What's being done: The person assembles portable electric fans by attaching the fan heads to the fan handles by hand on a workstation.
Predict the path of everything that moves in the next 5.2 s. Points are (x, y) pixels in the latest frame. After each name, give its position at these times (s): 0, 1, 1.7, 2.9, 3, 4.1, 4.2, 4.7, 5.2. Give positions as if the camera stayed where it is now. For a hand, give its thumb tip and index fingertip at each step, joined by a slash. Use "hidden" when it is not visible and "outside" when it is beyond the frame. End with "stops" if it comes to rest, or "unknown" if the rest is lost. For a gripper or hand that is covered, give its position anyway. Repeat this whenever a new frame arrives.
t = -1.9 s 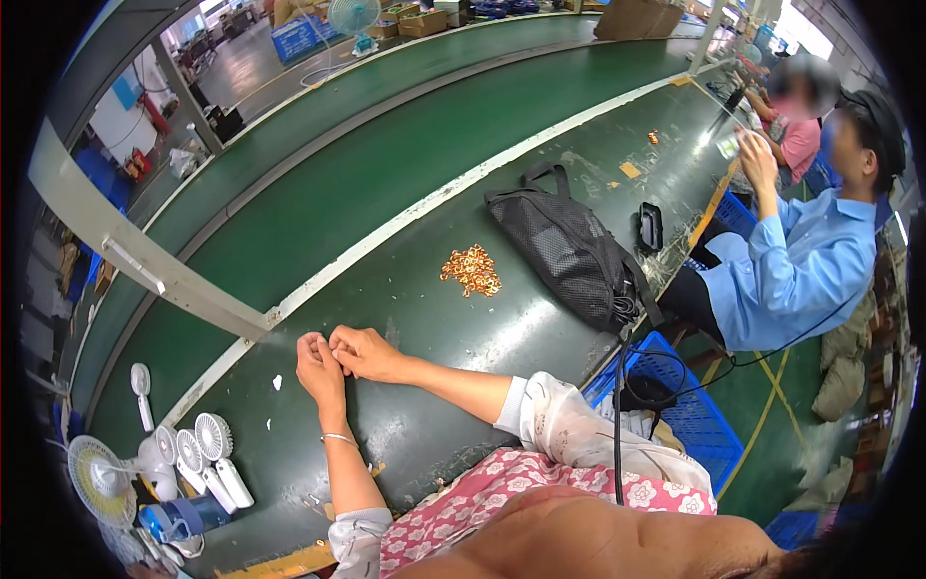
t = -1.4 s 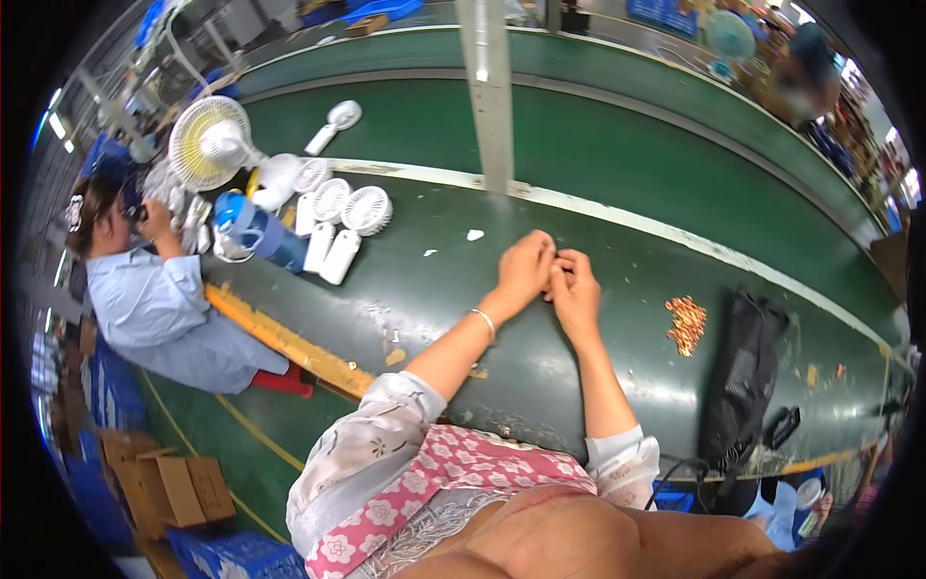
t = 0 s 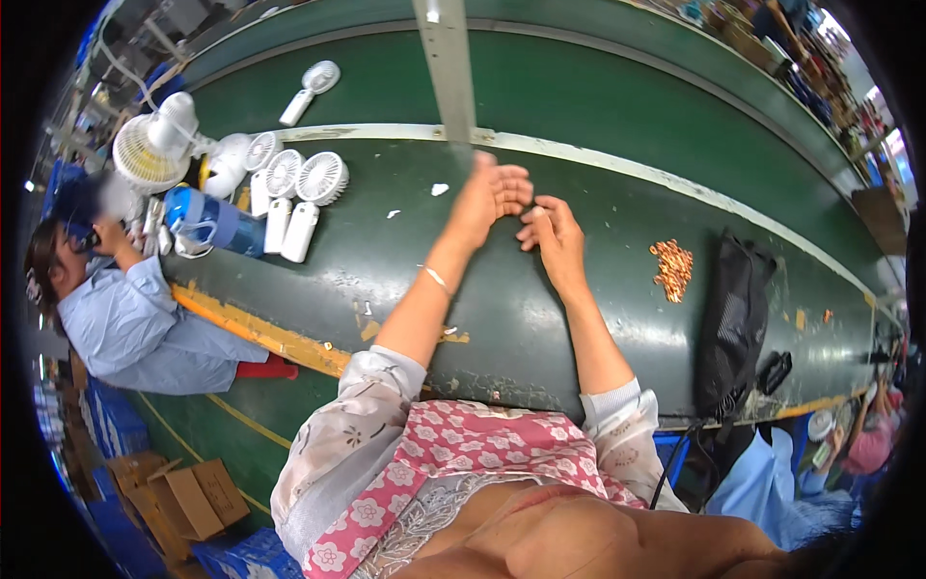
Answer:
white handheld fan: (313, 87) (313, 87) (313, 87) (441, 157) (466, 169) (627, 250) (629, 250) (667, 240) (798, 312)
white fan handle cover: (297, 107) (297, 107) (297, 107) (415, 193) (435, 204) (580, 276) (580, 274) (564, 248) (567, 253)
left hand: (491, 162)/(522, 176) (552, 181)/(621, 225) (442, 112)/(422, 91) (430, 190)/(396, 173) (453, 203)/(420, 181) (590, 283)/(594, 263) (587, 276)/(592, 261) (556, 226)/(569, 233) (560, 230)/(571, 236)
right hand: (538, 211)/(534, 202) (505, 297)/(499, 245) (550, 215)/(593, 178) (544, 218)/(571, 185) (543, 220)/(558, 187) (615, 234)/(597, 213) (618, 230)/(598, 210) (681, 210)/(645, 194) (809, 304)/(799, 287)

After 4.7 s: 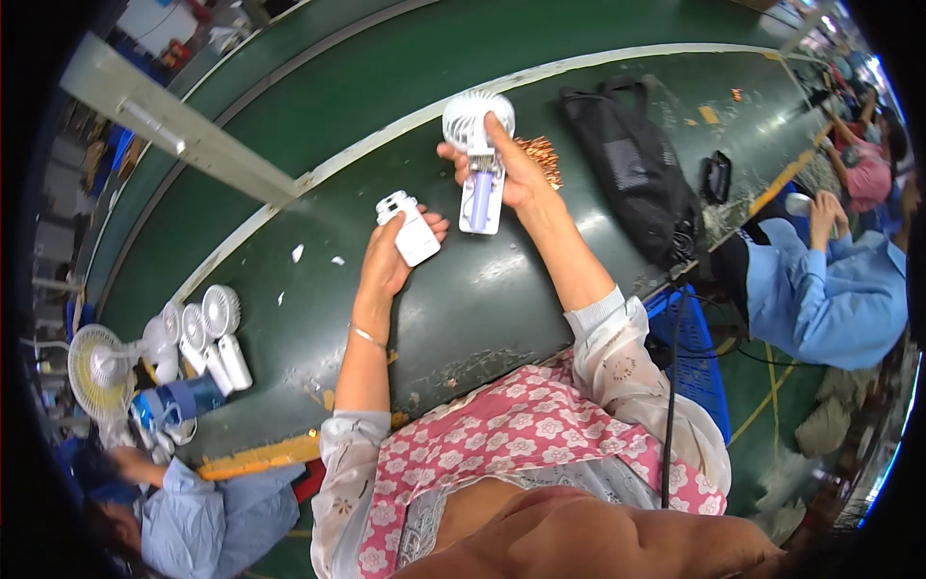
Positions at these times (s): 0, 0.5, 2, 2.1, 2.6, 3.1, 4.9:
white handheld fan: (480, 153) (700, 109) (716, 116) (716, 116) (716, 116) (716, 116) hidden
right hand: (494, 111)/(457, 123) (706, 95)/(686, 87) (646, 383)/(647, 387) (624, 377)/(628, 387) (397, 256)/(398, 260) (380, 230)/(376, 227) (370, 236)/(372, 229)

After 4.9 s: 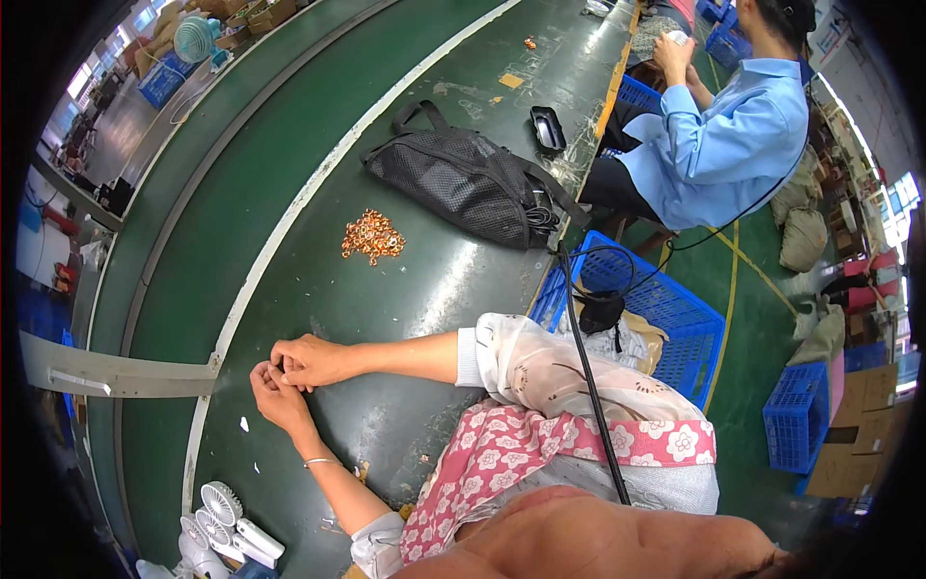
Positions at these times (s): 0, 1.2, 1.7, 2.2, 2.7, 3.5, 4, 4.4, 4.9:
right hand: (285, 377)/(283, 370) (284, 382)/(276, 368) (285, 379)/(278, 370) (284, 382)/(278, 373) (284, 378)/(280, 368) (263, 397)/(263, 382) (282, 388)/(274, 369) (282, 387)/(275, 371) (281, 395)/(265, 371)

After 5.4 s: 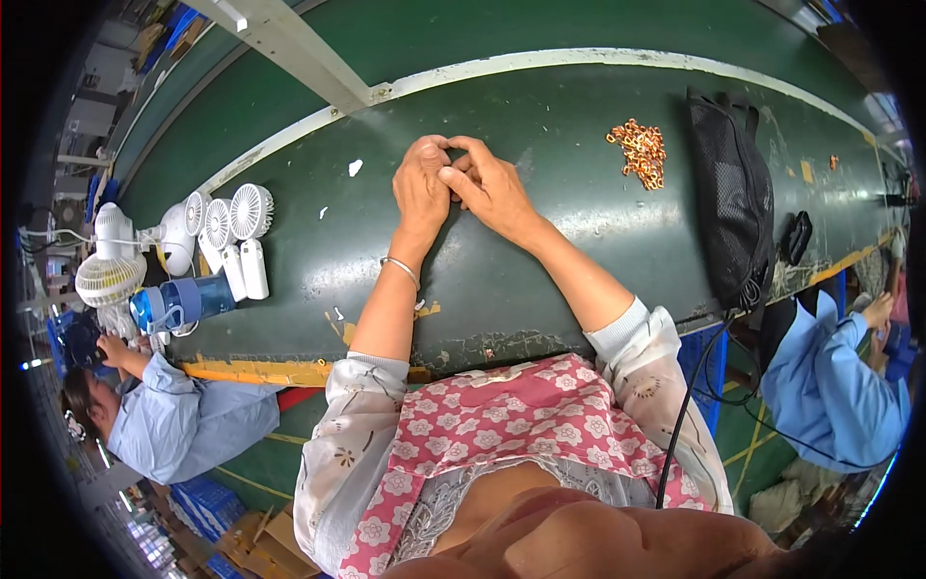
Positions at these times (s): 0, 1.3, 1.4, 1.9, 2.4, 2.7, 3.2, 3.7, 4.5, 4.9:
left hand: (429, 143)/(445, 148) (448, 139)/(442, 135) (462, 141)/(448, 136) (481, 148)/(448, 136) (422, 148)/(419, 144) (431, 147)/(429, 143) (430, 146)/(424, 143) (436, 143)/(430, 140) (434, 142)/(426, 138) (436, 144)/(424, 150)
right hand: (446, 174)/(451, 147) (470, 158)/(463, 142) (473, 158)/(466, 142) (475, 159)/(467, 143) (438, 167)/(435, 155) (449, 167)/(445, 156) (448, 168)/(444, 157) (453, 167)/(449, 158) stops

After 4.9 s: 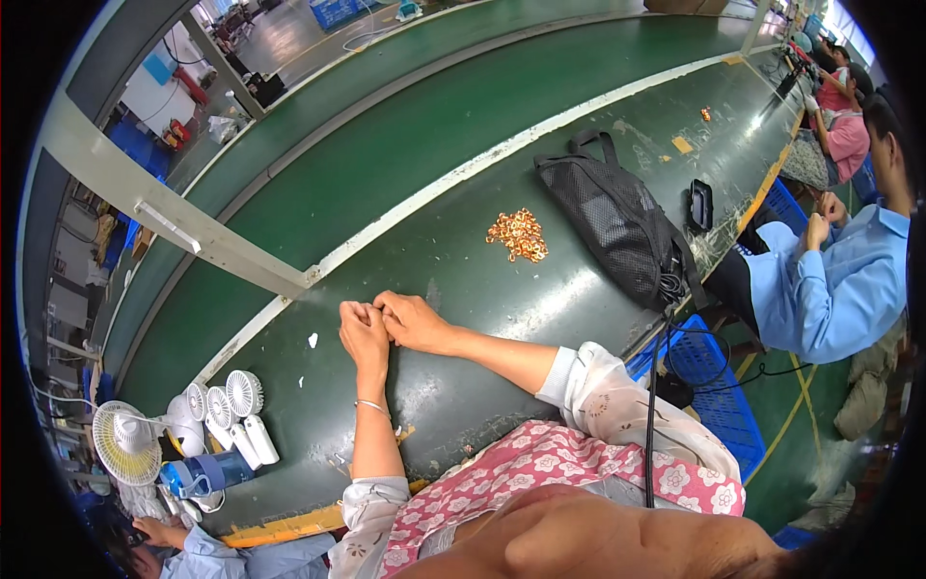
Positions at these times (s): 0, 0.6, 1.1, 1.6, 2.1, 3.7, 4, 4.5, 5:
left hand: (368, 305)/(360, 313) (369, 302)/(364, 302) (372, 308)/(368, 328) (383, 299)/(388, 292) (393, 293)/(399, 290) (396, 309)/(410, 311) (397, 305)/(420, 322) (404, 300)/(424, 314) (403, 296)/(421, 307)
right hand: (385, 315)/(379, 308) (385, 310)/(382, 309) (382, 313)/(381, 311) (393, 294)/(385, 299) (403, 286)/(394, 293) (394, 304)/(394, 313) (394, 299)/(390, 306) (402, 295)/(400, 303) (399, 290)/(396, 300)

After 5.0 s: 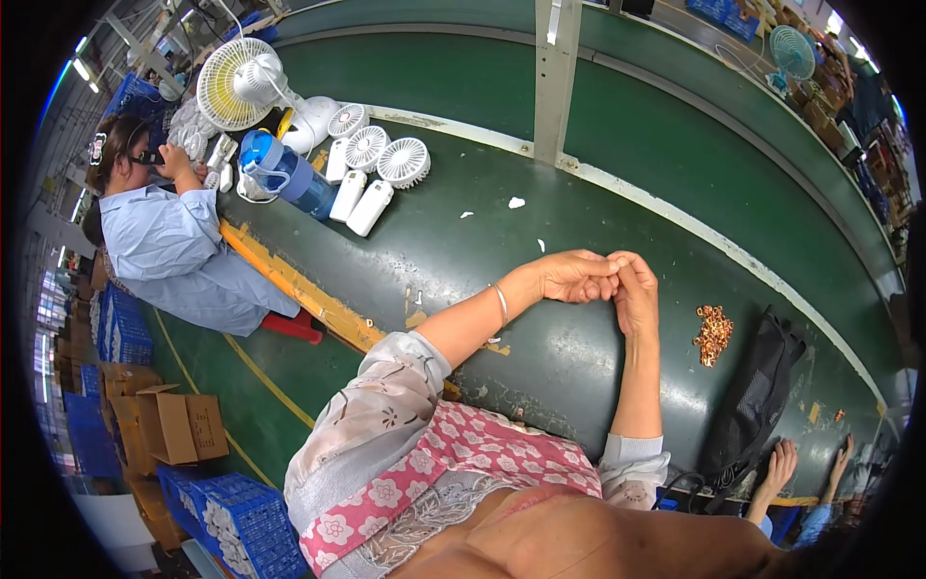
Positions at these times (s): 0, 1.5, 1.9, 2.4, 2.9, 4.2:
left hand: (619, 267)/(616, 288) (614, 279)/(625, 250) (616, 276)/(614, 264) (617, 270)/(610, 261) (620, 270)/(611, 259) (624, 278)/(616, 275)
right hand: (621, 260)/(610, 262) (623, 263)/(622, 273) (623, 265)/(622, 273) (626, 266)/(624, 271) stops

